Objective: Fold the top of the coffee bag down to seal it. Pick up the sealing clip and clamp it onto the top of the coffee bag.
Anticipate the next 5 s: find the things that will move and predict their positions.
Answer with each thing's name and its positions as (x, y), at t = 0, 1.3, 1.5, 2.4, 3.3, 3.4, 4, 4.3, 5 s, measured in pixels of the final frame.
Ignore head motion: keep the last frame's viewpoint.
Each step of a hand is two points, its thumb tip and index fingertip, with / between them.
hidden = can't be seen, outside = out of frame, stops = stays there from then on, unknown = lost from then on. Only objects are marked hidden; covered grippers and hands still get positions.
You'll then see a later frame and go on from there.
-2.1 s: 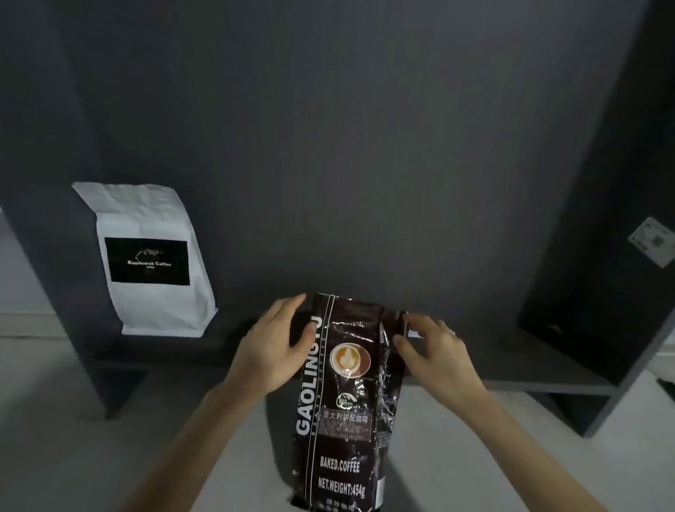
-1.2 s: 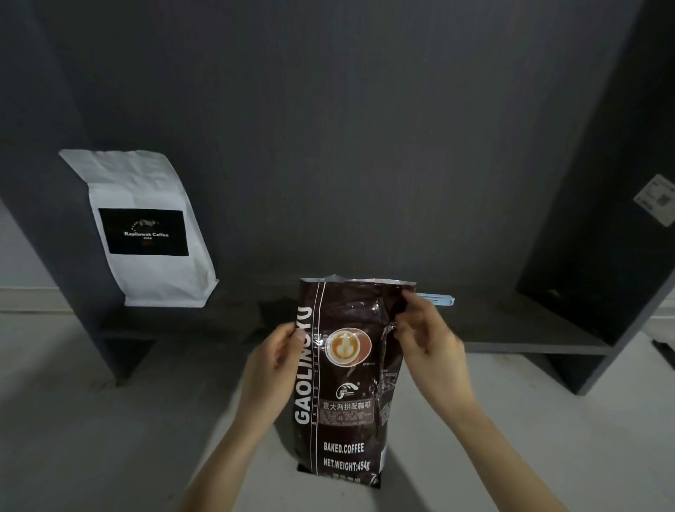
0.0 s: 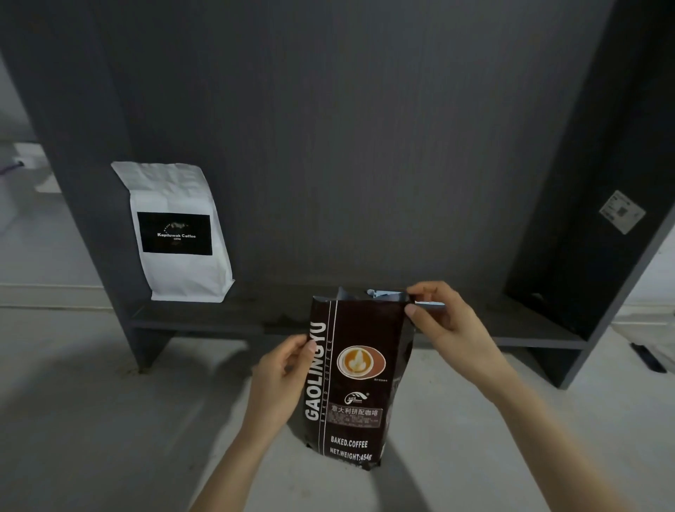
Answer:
dark brown coffee bag: (355, 380) (357, 400) (356, 405) (354, 405) (353, 408) (352, 408) (355, 380) stops
left hand: (313, 345)/(323, 342) (316, 362)/(323, 340) (310, 363)/(322, 353) (325, 382)/(322, 338) (324, 380)/(324, 368) (324, 378)/(324, 365) (327, 355)/(327, 341) stops
right hand: (404, 307)/(407, 290) (400, 361)/(394, 353) (401, 365)/(394, 350) (380, 391)/(393, 344) (381, 385)/(386, 384) (381, 383)/(386, 381) (379, 354)/(386, 339) (411, 305)/(404, 294) (412, 311)/(409, 293)

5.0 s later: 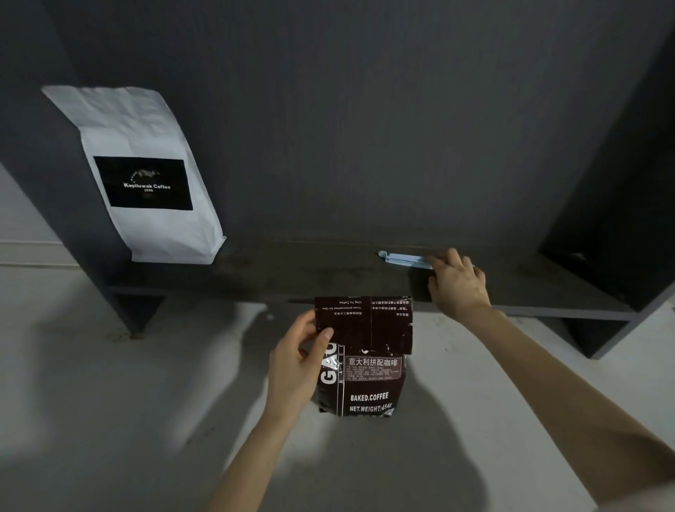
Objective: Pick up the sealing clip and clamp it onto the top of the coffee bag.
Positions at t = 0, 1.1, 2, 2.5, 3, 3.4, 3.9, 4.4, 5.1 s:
dark brown coffee bag: (364, 355) (367, 370) (366, 383) (367, 383) (367, 379) (368, 378) (369, 379) (366, 378) (363, 379)
light blue sealing clip: (418, 262) (418, 274) (382, 366) (382, 375) (391, 370) (394, 372) (457, 326) (394, 337) (368, 340)
left hand: (331, 330)/(332, 313) (330, 346)/(319, 332) (318, 333)/(336, 345) (309, 335)/(327, 340) (307, 335)/(324, 337) (318, 333)/(337, 337) (331, 355)/(321, 354) (330, 356)/(324, 346) (328, 359)/(323, 353)
right hand: (431, 276)/(428, 253) (431, 305)/(429, 289) (404, 387)/(389, 361) (398, 391)/(387, 367) (415, 394)/(409, 384) (445, 402)/(428, 395) (501, 356)/(494, 343) (436, 349)/(434, 327) (411, 343)/(410, 325)

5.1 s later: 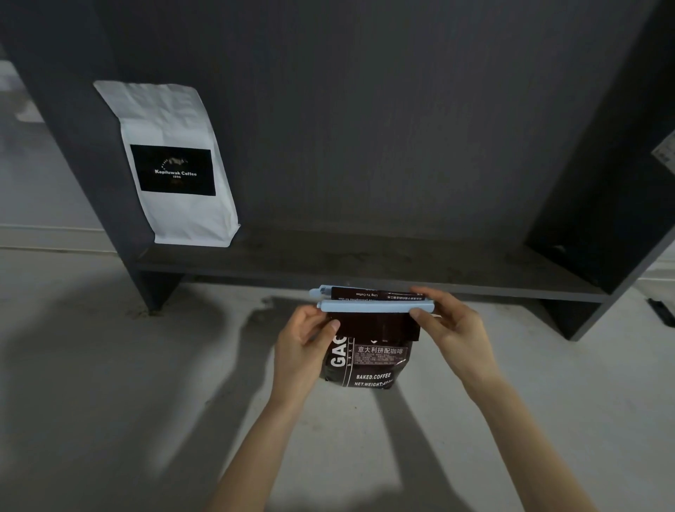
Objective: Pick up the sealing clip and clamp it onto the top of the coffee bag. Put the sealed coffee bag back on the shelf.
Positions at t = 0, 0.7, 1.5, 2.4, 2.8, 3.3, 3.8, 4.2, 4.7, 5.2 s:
dark brown coffee bag: (368, 339) (368, 341) (367, 346) (360, 351) (357, 352) (370, 341) (368, 329) (368, 327) (313, 248) (269, 186)
light blue sealing clip: (373, 304) (373, 306) (367, 309) (367, 311) (367, 310) (369, 303) (367, 283) (365, 279) (307, 192) (264, 131)
left hand: (337, 323)/(334, 316) (339, 323)/(328, 289) (337, 314)/(337, 296) (334, 313)/(337, 305) (335, 312)/(336, 308) (335, 326)/(337, 297) (339, 361)/(339, 331) (334, 351)/(335, 329) (274, 265)/(274, 246) (235, 203)/(235, 189)
right hand: (410, 307)/(410, 289) (410, 310)/(411, 295) (353, 303)/(350, 274) (342, 305)/(334, 289) (341, 305)/(335, 287) (404, 277)/(407, 245) (392, 355)/(398, 328) (400, 354)/(396, 326) (345, 269)/(343, 241) (302, 205)/(303, 181)

